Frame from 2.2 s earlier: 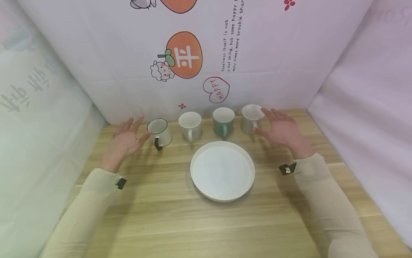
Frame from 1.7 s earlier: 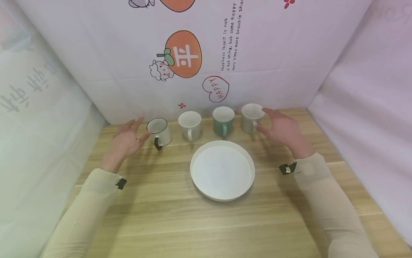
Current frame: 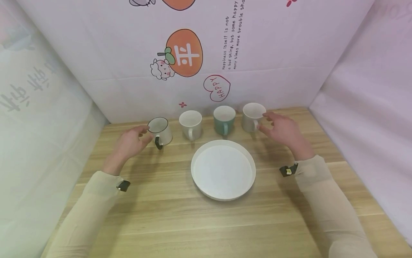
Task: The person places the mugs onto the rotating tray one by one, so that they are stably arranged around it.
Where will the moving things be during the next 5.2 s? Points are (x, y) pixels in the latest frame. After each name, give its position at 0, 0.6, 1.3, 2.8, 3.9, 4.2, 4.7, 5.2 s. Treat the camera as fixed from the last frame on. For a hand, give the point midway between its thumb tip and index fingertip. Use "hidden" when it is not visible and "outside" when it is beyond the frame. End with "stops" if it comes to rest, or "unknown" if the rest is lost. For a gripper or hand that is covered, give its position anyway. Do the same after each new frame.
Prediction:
left hand: (154, 131) (158, 134) (162, 138) (173, 146) (181, 152) (183, 154) (186, 158) (187, 160)

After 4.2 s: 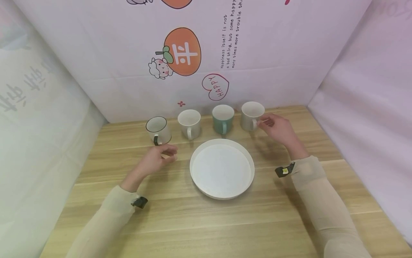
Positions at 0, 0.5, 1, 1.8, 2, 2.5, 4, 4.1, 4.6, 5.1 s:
left hand: (181, 154) (184, 157) (186, 160) (192, 162) (193, 162) stops

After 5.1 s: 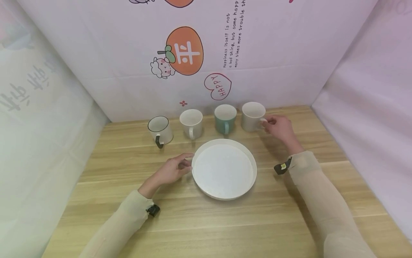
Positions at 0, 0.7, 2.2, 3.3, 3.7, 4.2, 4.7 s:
white mug: (253, 116) (254, 117) (254, 119) (253, 122) (249, 123) (243, 127) (237, 131)
right hand: (267, 122) (267, 124) (271, 126) (270, 129) (269, 131) (263, 134) (257, 138)

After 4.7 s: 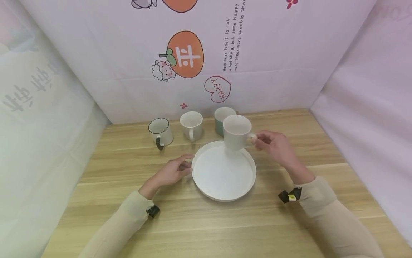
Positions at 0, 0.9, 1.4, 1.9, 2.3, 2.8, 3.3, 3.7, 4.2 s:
white mug: (236, 133) (222, 139) (215, 143) (208, 147) (205, 150) (205, 152) stops
right hand: (256, 139) (242, 146) (235, 150) (228, 153) (225, 155) (226, 159) (224, 155) (226, 150) (226, 147)

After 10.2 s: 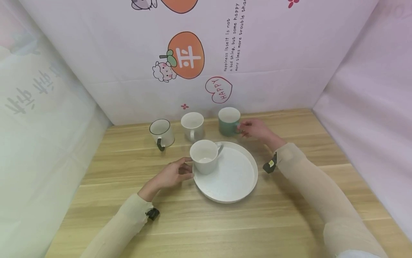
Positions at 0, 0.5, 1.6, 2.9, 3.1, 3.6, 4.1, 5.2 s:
green mug: (229, 121) (229, 121) (230, 121) (232, 124) (233, 125) (234, 128) (235, 133) (235, 143)
right hand: (242, 127) (242, 127) (244, 127) (249, 132) (251, 134) (253, 137) (255, 141) (255, 153)

